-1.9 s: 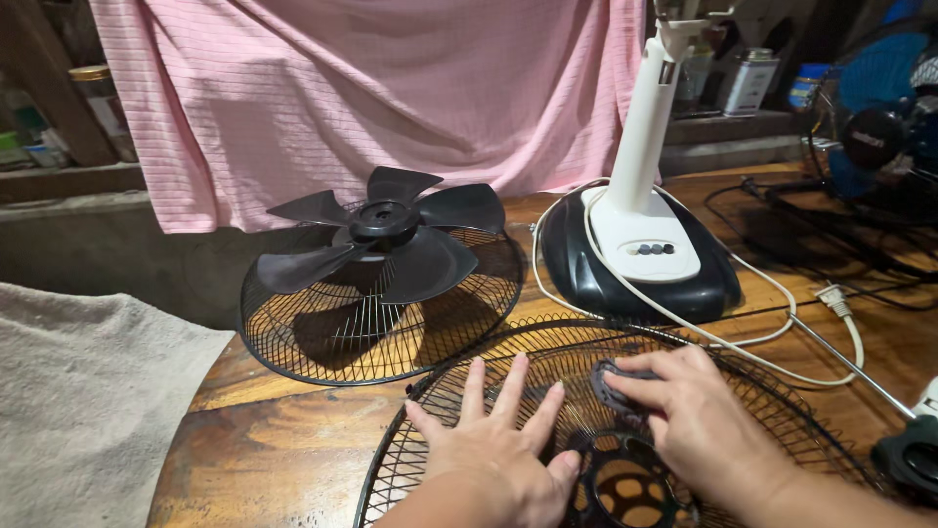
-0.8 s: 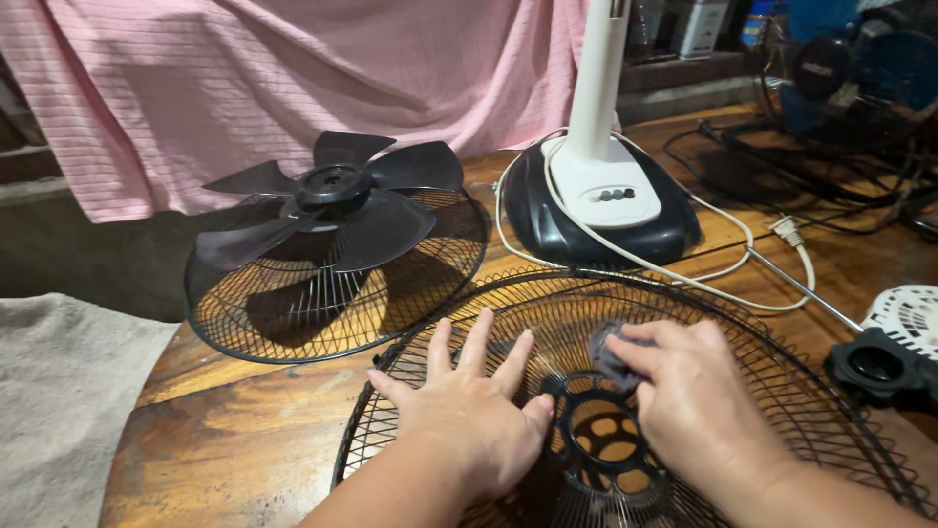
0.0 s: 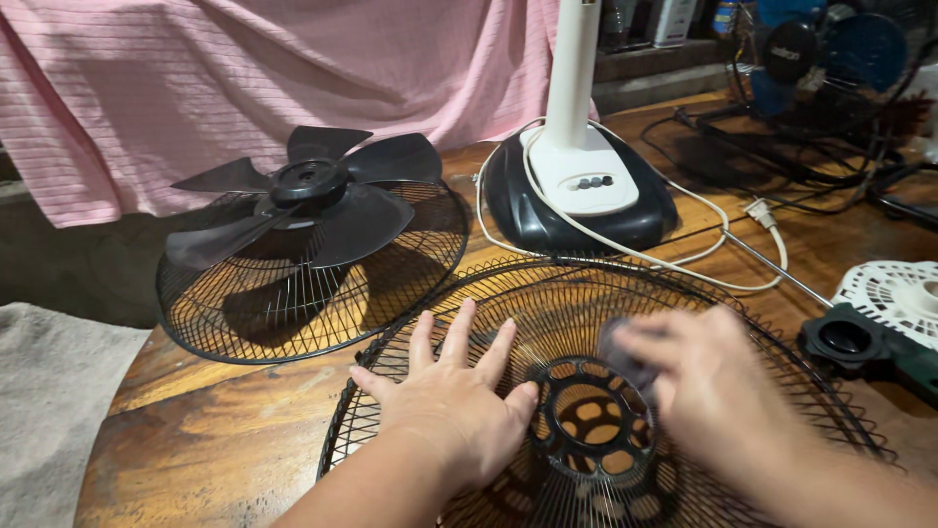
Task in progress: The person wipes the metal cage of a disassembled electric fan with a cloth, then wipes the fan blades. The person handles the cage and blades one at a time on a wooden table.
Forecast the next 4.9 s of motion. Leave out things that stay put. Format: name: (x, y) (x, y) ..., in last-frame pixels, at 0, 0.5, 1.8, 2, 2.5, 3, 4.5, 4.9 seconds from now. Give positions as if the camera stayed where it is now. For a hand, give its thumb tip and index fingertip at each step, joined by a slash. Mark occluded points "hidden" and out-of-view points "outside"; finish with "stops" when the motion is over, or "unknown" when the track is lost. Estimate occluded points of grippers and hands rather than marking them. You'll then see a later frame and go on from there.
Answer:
large black wire fan cage with ring hub: (592, 415) (592, 413) (599, 448) (595, 449) (608, 449) (599, 444) stops
small grey cloth: (624, 351) (615, 368) (658, 416) (713, 440) (737, 471) (768, 506) outside outside
left hand: (533, 384)/(504, 323) (529, 385)/(504, 323) outside/(520, 385) outside/(519, 392) outside/(531, 389) (665, 516)/(534, 393) (435, 509)/(371, 449) (430, 513)/(369, 456)
right hand: (656, 370)/(611, 324) (656, 397)/(617, 347) (708, 432)/(642, 406) (769, 446)/(708, 446) (799, 477)/(729, 479) (809, 509)/(748, 521) outside outside

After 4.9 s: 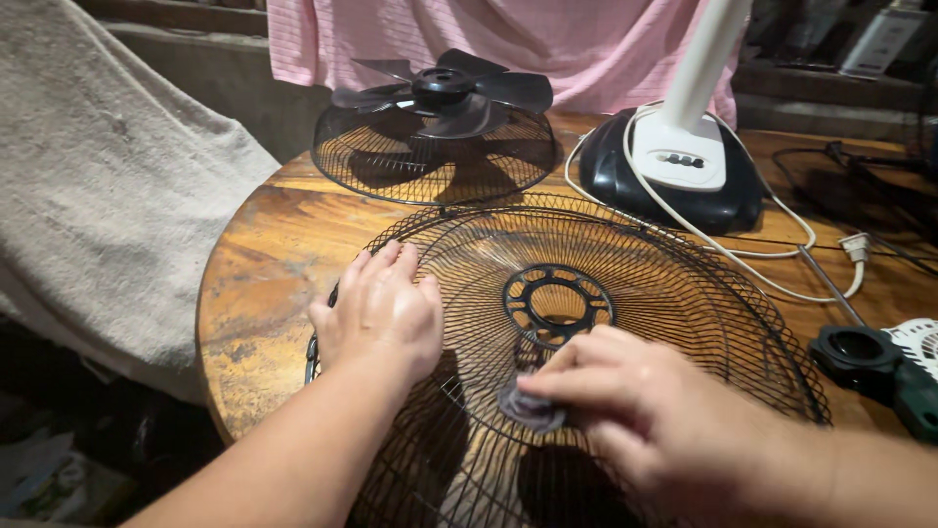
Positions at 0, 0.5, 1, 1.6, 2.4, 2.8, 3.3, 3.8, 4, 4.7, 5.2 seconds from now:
small grey cloth: (531, 403) (490, 387) (434, 329) (423, 309) (430, 307) (405, 276) (427, 249) (455, 247) (440, 243) (494, 271) (488, 251)
left hand: (425, 284)/(404, 246) (389, 281)/(386, 266) (395, 294)/(384, 269) (376, 255)/(383, 268) (387, 275)/(385, 259) (383, 274)/(380, 258) (380, 280)/(381, 273) (382, 279)/(381, 270) (387, 269)/(382, 266) (458, 255)/(423, 225) (454, 254)/(424, 228)
right hand: (591, 432)/(523, 389) (543, 413)/(496, 376) (450, 351)/(433, 320) (448, 326)/(427, 298) (470, 339)/(433, 301) (443, 299)/(375, 264) (477, 253)/(409, 244) (478, 254)/(463, 257) (476, 255)/(421, 233) (535, 269)/(502, 275) (523, 272)/(513, 272)

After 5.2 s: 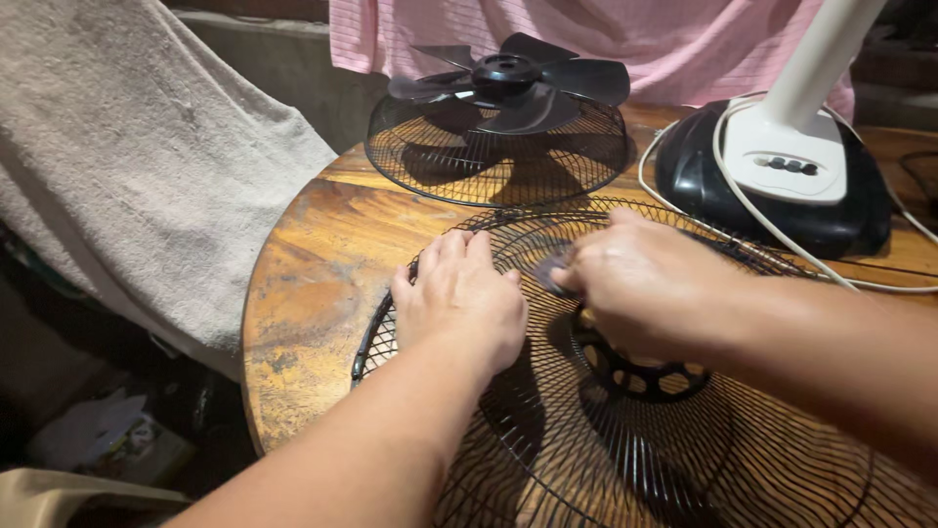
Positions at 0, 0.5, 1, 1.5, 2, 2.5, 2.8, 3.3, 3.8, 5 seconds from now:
small grey cloth: (553, 273) (552, 260) (570, 241) (541, 245) (572, 239) (587, 232) (584, 252) (601, 226) (630, 235) (697, 261)
right hand: (594, 302)/(580, 299) (591, 291)/(548, 263) (597, 272)/(554, 242) (570, 262)/(521, 245) (605, 238)/(564, 238) (630, 235)/(578, 232) (611, 281)/(581, 262) (606, 231)/(585, 226) (672, 252)/(633, 247) (732, 284)/(704, 280)

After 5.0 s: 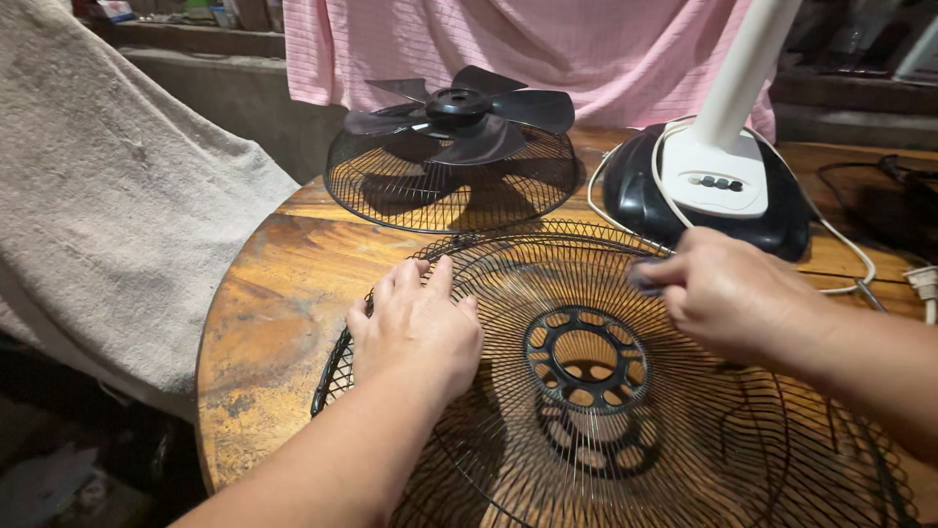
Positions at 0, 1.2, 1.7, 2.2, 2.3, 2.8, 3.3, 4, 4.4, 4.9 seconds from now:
large black wire fan cage with ring hub: (588, 359) (590, 361) (607, 343) (601, 359) (598, 362) (600, 354) (601, 360) stops
small grey cloth: (645, 276) (704, 362) (543, 313) (449, 372) (451, 420) (659, 411) (598, 311) (630, 379) (609, 326) (582, 319)
left hand: (471, 300)/(443, 261) (473, 304)/(445, 263) (427, 289)/(436, 275) (452, 277)/(435, 284) (462, 289)/(427, 276) (462, 323)/(444, 273) (541, 354)/(526, 294) (501, 361)/(521, 294) stops
right hand: (677, 296)/(653, 293) (717, 400)/(731, 393) (586, 342)/(559, 311) (475, 422)/(444, 378) (503, 482)/(450, 438) (722, 422)/(667, 408) (608, 350)/(594, 317) (674, 404)/(624, 388) (641, 371)/(613, 338) (626, 336)/(603, 324)

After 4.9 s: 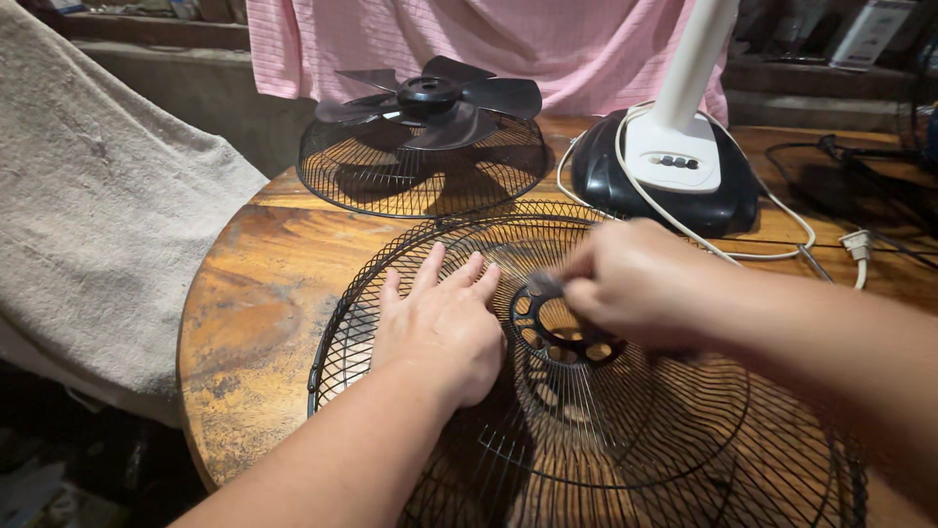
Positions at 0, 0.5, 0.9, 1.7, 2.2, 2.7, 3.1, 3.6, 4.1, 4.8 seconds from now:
large black wire fan cage with ring hub: (569, 320) (568, 321) (564, 322) (516, 319) (434, 332) (437, 351) (447, 355) (492, 359) (495, 354) (476, 347)
small grey cloth: (545, 283) (542, 345) (608, 234) (631, 240) (579, 251) (583, 271) (645, 296) (646, 281) (627, 300) (674, 304)
left hand: (475, 332)/(493, 266) (474, 323)/(490, 264) (479, 317)/(483, 249) (409, 279)/(386, 232) (534, 295)/(495, 237) (550, 313)/(506, 250) (566, 324)/(524, 257) (623, 347)/(583, 271) (638, 388)/(610, 299) (587, 393)/(575, 288)
right hand: (584, 295)/(565, 287) (583, 384)/(545, 361) (620, 273)/(602, 237) (647, 265)/(628, 235) (587, 279)/(584, 249) (605, 288)/(598, 272) (663, 296)/(662, 293) (667, 300)/(663, 279) (654, 322)/(647, 286) (696, 311)/(698, 302)

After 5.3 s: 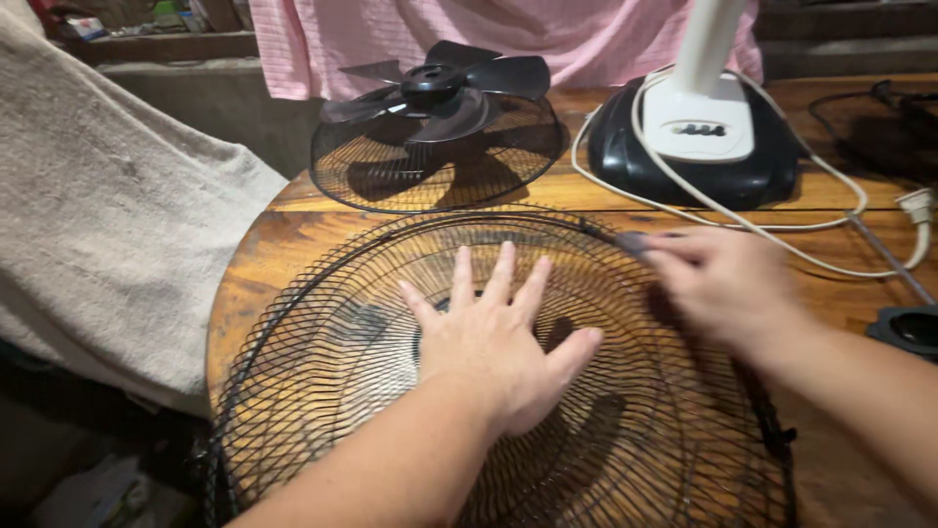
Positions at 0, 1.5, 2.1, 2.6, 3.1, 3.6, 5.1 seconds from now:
small grey cloth: (633, 245) (544, 242) (587, 215) (555, 217) (501, 208) (471, 226) (414, 224)
left hand: (596, 340)/(539, 257) (599, 343)/(540, 256) (587, 335)/(502, 231) (591, 366)/(526, 265) (598, 354)/(536, 251) (599, 354)/(543, 257) (460, 274)/(398, 230)
right hand: (660, 262)/(653, 249) (561, 260)/(547, 239) (598, 215)/(600, 208) (562, 215)/(569, 213) (513, 210)/(510, 205) (492, 229)/(482, 218) (436, 223)/(417, 218)

